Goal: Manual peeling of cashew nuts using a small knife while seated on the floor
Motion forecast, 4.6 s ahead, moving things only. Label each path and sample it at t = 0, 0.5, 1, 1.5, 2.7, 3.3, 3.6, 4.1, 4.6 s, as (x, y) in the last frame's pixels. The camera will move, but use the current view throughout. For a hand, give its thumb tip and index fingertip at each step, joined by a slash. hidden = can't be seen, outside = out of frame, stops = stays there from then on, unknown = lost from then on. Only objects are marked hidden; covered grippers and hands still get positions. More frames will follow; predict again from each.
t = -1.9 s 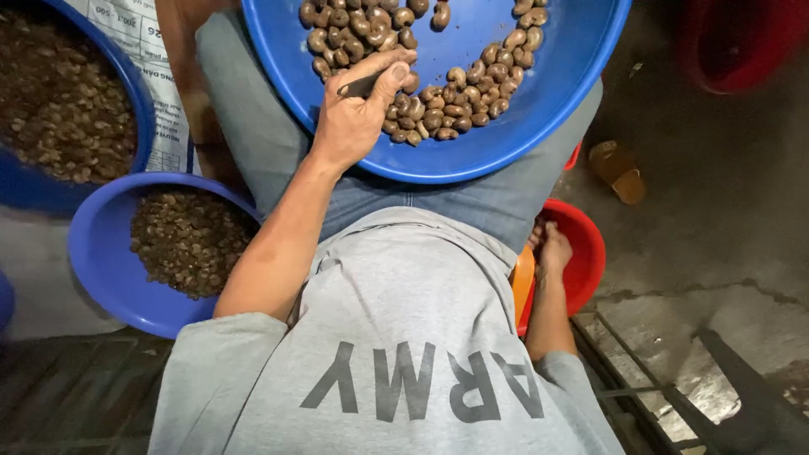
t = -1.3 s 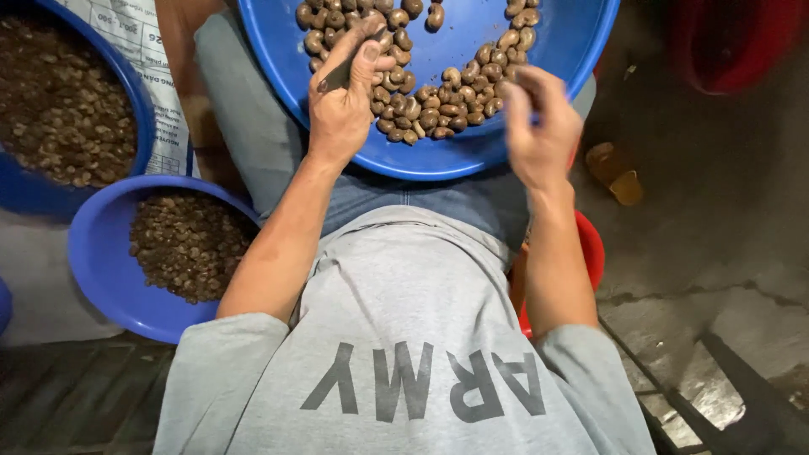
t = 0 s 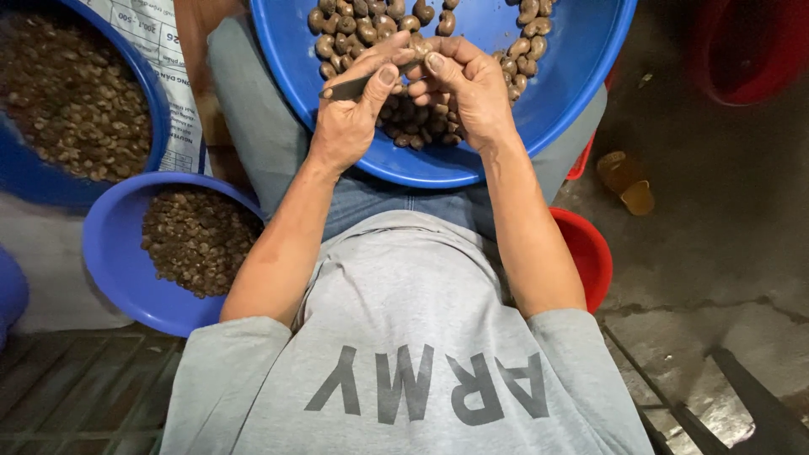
brown cashew nut: (422, 49) (420, 54) (415, 58) (410, 58) (419, 54) (617, 139) hidden hidden hidden
left hand: (396, 75)/(413, 58) (400, 78)/(414, 60) (400, 76)/(415, 60) (391, 67)/(402, 47) (401, 79)/(412, 61) (400, 73)/(410, 57) (404, 71)/(415, 54) (398, 68)/(404, 45) (390, 67)/(392, 40)
right hand: (433, 59)/(422, 48) (430, 63)/(421, 51) (418, 76)/(422, 49) (413, 79)/(422, 43) (422, 70)/(415, 55) (614, 151)/(620, 137) (556, 222)/(543, 231) (596, 132)/(609, 115) (405, 63)/(400, 40)

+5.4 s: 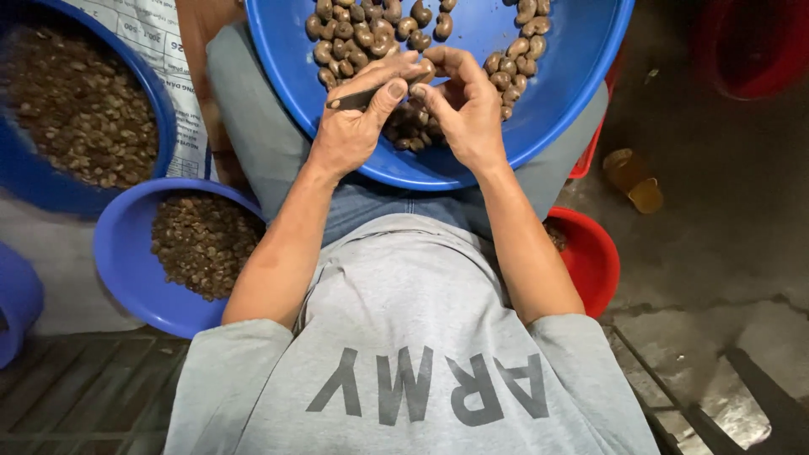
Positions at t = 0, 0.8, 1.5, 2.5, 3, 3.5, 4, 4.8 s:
small dark knife: (360, 99) (355, 102) (357, 98) (353, 104) (362, 101) (372, 101) (379, 104) (361, 99)
brown cashew nut: (423, 71) (423, 83) (417, 78) (424, 74) (558, 111) hidden hidden hidden
left hand: (406, 88)/(422, 73) (404, 92)/(417, 80) (405, 92)/(417, 78) (403, 99)/(414, 84) (405, 91)/(415, 73) (415, 93)/(422, 81) (416, 98)/(424, 88) (401, 83)/(406, 60)
right hand: (419, 92)/(429, 55) (411, 98)/(432, 74) (415, 92)/(421, 70) (428, 93)/(422, 60) (544, 120)/(557, 98) (565, 240)/(557, 238) (610, 132)/(622, 112) (437, 53)/(450, 30)

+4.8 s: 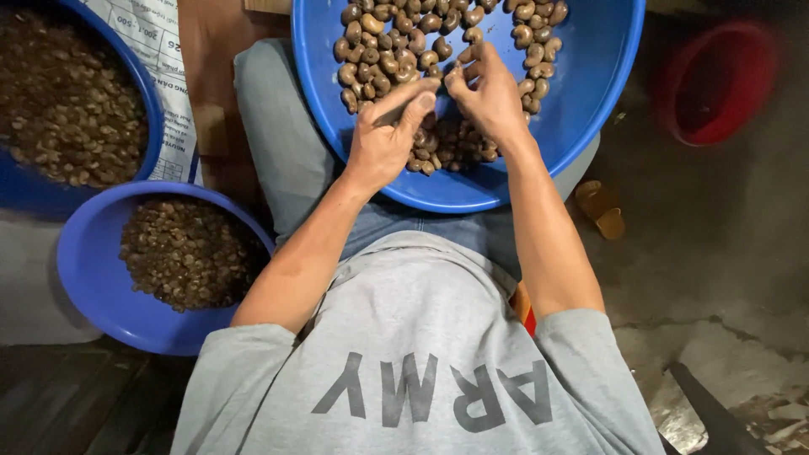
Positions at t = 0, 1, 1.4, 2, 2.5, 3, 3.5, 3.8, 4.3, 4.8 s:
brown cashew nut: (455, 68) (448, 107) (449, 106) (450, 102) (452, 102) (448, 107) (449, 101) (448, 100) (583, 154) hidden
left hand: (432, 103)/(437, 83) (443, 120)/(452, 103) (436, 118)/(445, 95) (433, 115)/(448, 110) (430, 119)/(443, 104) (437, 118)/(445, 101) (437, 119)/(444, 98) (430, 114)/(438, 92) (436, 114)/(442, 95) (435, 109)/(441, 95)
right hand: (454, 80)/(466, 60) (456, 115)/(450, 95) (454, 117)/(458, 95) (448, 123)/(457, 88) (452, 121)/(457, 92) (446, 122)/(444, 80) (457, 113)/(445, 91) (459, 112)/(441, 96) (583, 163)/(591, 145) (529, 256)/(531, 255)

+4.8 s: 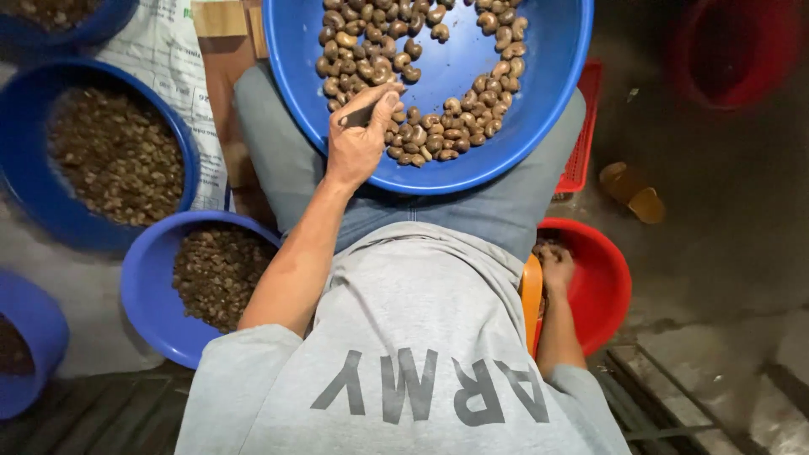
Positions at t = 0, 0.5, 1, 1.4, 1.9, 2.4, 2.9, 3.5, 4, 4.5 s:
brown cashew nut: hidden hidden hidden (410, 67) (410, 103) (413, 113) (413, 113) (422, 112) stops
left hand: (394, 101)/(400, 89) (407, 104)/(411, 100) (393, 107)/(396, 91) (386, 96)/(386, 76) (403, 111)/(412, 99) (399, 105)/(410, 99) (404, 116)/(413, 107) (398, 116)/(407, 103) (406, 122)/(415, 108) (407, 120)/(414, 105)
right hand: (545, 249)/(547, 248) (584, 197)/(602, 190) (412, 83)/(415, 62) (411, 80)/(416, 64) (421, 115)/(417, 89) (419, 125)/(424, 102) (422, 121)/(431, 103) (425, 121)/(435, 103) (422, 122)/(426, 93) (426, 125)/(419, 93)

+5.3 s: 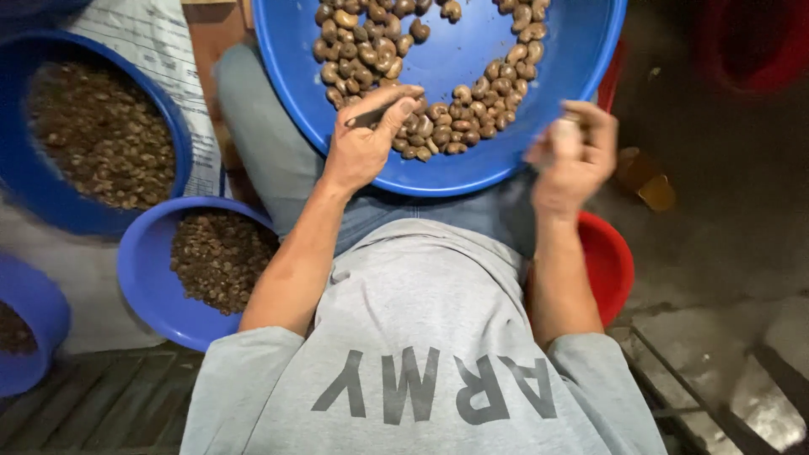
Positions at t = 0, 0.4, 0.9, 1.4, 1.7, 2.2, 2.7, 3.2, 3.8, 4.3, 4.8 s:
small dark knife: (370, 118) (369, 110) (348, 96) (344, 81) (352, 78) (351, 89) (348, 91) (348, 83) (347, 84) (345, 80) (347, 88)
left hand: (412, 103)/(421, 93) (403, 98)/(415, 99) (387, 81)/(395, 60) (369, 69)/(367, 48) (383, 60)/(390, 41) (395, 66)/(403, 49) (393, 70)/(401, 56) (391, 64)/(399, 50) (392, 69)/(398, 53) (388, 65)/(390, 48) (394, 74)/(401, 57)
right hand: (562, 117)/(568, 104) (554, 236)/(550, 234) (614, 164)/(637, 148) (400, 80)/(381, 49) (393, 73)/(394, 55) (406, 62)/(407, 46) (406, 66)/(404, 51) (408, 69)/(411, 53) (404, 76)/(399, 38) (401, 81)/(398, 46) (414, 63)/(404, 49)

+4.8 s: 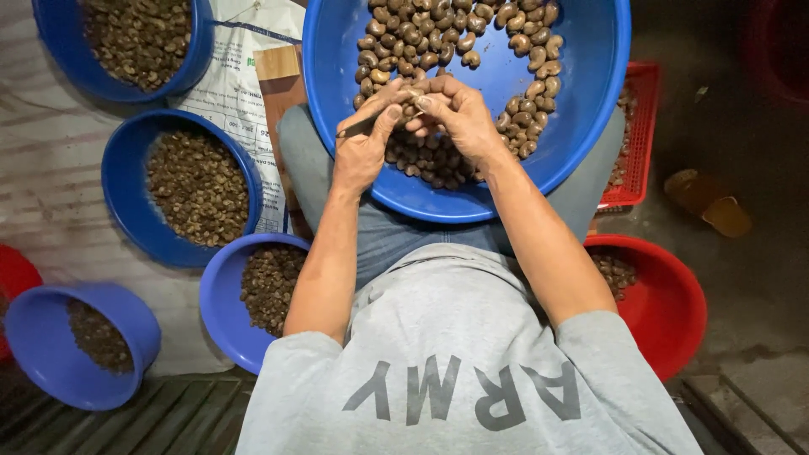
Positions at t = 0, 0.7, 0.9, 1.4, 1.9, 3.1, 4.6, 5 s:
brown cashew nut: (412, 99) (417, 96) (415, 98) (417, 97) (550, 129) hidden hidden hidden
left hand: (400, 110)/(408, 96) (401, 110)/(403, 92) (402, 109)/(405, 92) (402, 114)/(408, 98) (405, 110)/(406, 97) (376, 102)/(382, 84) (393, 109)/(400, 94) (394, 116)/(402, 100)
right hand: (423, 100)/(416, 90) (418, 107)/(419, 91) (413, 114)/(415, 108) (422, 107)/(410, 96) (539, 142)/(556, 117) (430, 116)/(415, 89) (419, 110)/(413, 80) (417, 117)/(410, 88)

